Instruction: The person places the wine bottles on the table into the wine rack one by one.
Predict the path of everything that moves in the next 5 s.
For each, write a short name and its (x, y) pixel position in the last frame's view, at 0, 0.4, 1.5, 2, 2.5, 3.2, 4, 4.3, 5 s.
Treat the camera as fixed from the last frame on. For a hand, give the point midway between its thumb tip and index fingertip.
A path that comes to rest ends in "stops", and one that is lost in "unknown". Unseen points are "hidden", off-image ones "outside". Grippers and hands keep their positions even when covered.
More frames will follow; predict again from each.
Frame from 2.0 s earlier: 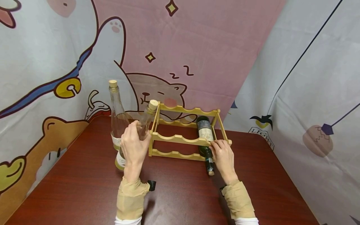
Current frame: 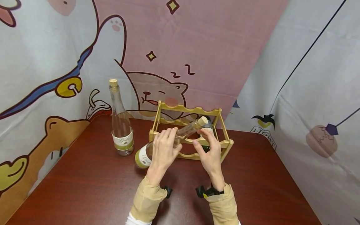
clear corked wine bottle with white and gold label: (168, 143) (173, 144) (183, 150) (188, 152) (190, 152) (197, 151) (210, 149) stops
left hand: (181, 137) (186, 140) (197, 146) (202, 149) (203, 150) (207, 151) (201, 150) (198, 151) (195, 149)
right hand: (198, 135) (201, 134) (209, 136) (215, 138) (216, 140) (227, 140) (247, 141) (251, 142) (253, 142)

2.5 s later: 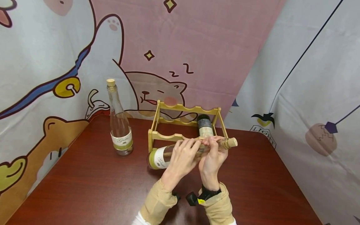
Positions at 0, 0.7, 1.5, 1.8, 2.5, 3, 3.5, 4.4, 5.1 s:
clear corked wine bottle with white and gold label: (188, 152) (195, 151) (208, 149) (210, 149) (210, 148) (207, 146) (200, 142) (192, 140) (191, 141)
left hand: (202, 150) (205, 150) (200, 150) (197, 150) (194, 148) (192, 147) (187, 144) (179, 142) (178, 141)
right hand: (214, 139) (225, 140) (245, 140) (250, 141) (251, 141) (248, 138) (239, 134) (238, 136) (232, 134)

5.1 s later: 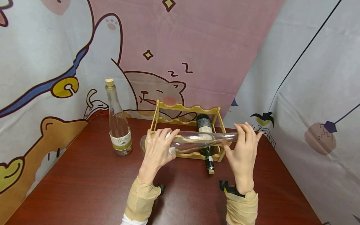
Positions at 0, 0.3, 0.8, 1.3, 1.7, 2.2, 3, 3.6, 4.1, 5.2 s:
clear corked wine bottle with white and gold label: (191, 141) (191, 141) (190, 143) (189, 144) (189, 145) (189, 147) (191, 148) (194, 149) (203, 155) (214, 170)
right hand: (232, 133) (225, 134) (213, 140) (211, 143) (212, 146) (213, 153) (215, 153) (218, 154) (227, 159) (240, 181)

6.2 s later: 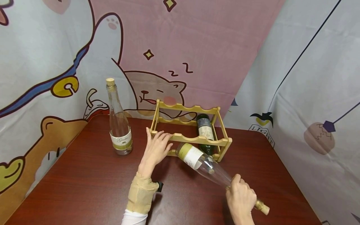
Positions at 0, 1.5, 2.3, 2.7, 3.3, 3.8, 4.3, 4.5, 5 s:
clear corked wine bottle with white and gold label: (213, 172) (203, 164) (194, 158) (191, 155) (189, 153) (187, 150) (187, 146) (187, 145) (190, 143)
right hand: (238, 188) (221, 183) (209, 178) (205, 177) (202, 173) (197, 168) (193, 163) (192, 162) (194, 157)

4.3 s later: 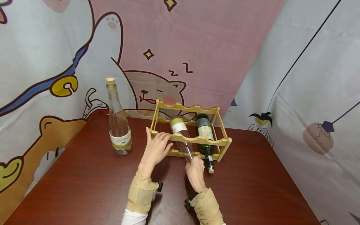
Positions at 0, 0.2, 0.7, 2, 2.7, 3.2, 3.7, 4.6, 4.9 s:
right hand: (192, 163) (192, 162) (194, 157) (191, 153) (186, 153) (186, 154) (186, 156) (186, 160) (186, 160)

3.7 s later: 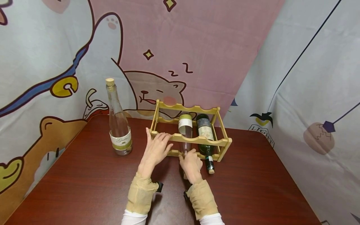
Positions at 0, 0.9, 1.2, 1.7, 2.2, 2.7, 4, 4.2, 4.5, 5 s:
right hand: (187, 156) (186, 160) (186, 161) (185, 161) (185, 161) (186, 160) (190, 156) (193, 152) (196, 146) (200, 136)

